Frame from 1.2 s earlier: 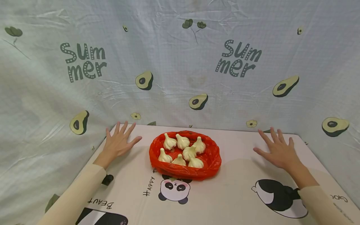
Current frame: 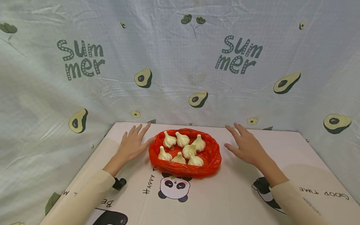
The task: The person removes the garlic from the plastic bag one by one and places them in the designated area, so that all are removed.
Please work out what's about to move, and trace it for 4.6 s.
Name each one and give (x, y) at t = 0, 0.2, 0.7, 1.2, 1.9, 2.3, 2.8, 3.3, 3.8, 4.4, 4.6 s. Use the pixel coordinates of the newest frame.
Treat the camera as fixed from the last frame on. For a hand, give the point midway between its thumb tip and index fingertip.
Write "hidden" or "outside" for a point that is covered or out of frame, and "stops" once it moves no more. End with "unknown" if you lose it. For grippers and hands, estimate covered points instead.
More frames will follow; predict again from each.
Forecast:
left hand: (149, 132) (152, 133) (155, 132) (156, 135) (159, 138) (158, 140) (158, 140) (157, 143) stops
right hand: (223, 136) (217, 136) (200, 142) (191, 147) (193, 139) (194, 138) (192, 141) (192, 143) stops

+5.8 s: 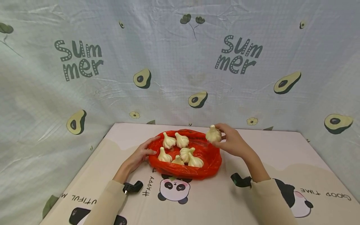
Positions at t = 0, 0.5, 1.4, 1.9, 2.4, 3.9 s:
white garlic bulb: (213, 135) (224, 131) (237, 129) (240, 131) (239, 133) (236, 139)
right hand: (210, 136) (221, 132) (233, 129) (236, 131) (236, 133) (232, 139)

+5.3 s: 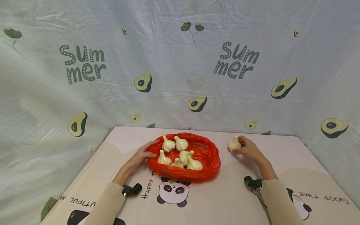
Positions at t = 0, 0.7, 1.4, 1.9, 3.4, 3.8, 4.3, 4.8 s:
right hand: (230, 145) (230, 145) (231, 145) (230, 145) (231, 132) (223, 130) (203, 130) (185, 133)

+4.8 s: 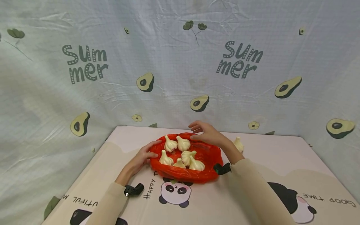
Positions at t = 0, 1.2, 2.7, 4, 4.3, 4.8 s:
white garlic bulb: (183, 144) (183, 144) (182, 144) (184, 139) (185, 137) (190, 136)
right hand: (187, 133) (177, 139) (176, 145) (178, 139) (180, 137) (185, 136)

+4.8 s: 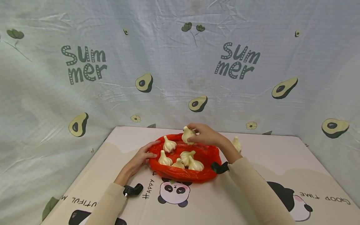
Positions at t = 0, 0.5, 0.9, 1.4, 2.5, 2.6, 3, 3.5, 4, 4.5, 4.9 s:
white garlic bulb: (188, 136) (195, 135) (205, 135) (217, 140) (238, 140) (239, 139) (243, 140) (248, 139) (252, 139) (254, 140) (255, 141)
right hand: (183, 136) (190, 135) (199, 136) (212, 139) (233, 138) (234, 138) (239, 137) (244, 136) (248, 136) (250, 137) (252, 137)

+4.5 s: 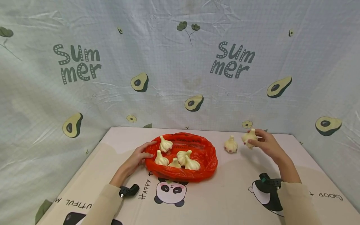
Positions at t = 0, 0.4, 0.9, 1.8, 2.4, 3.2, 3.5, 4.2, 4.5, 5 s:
right hand: (246, 135) (247, 136) (249, 138) (248, 140) (247, 142) stops

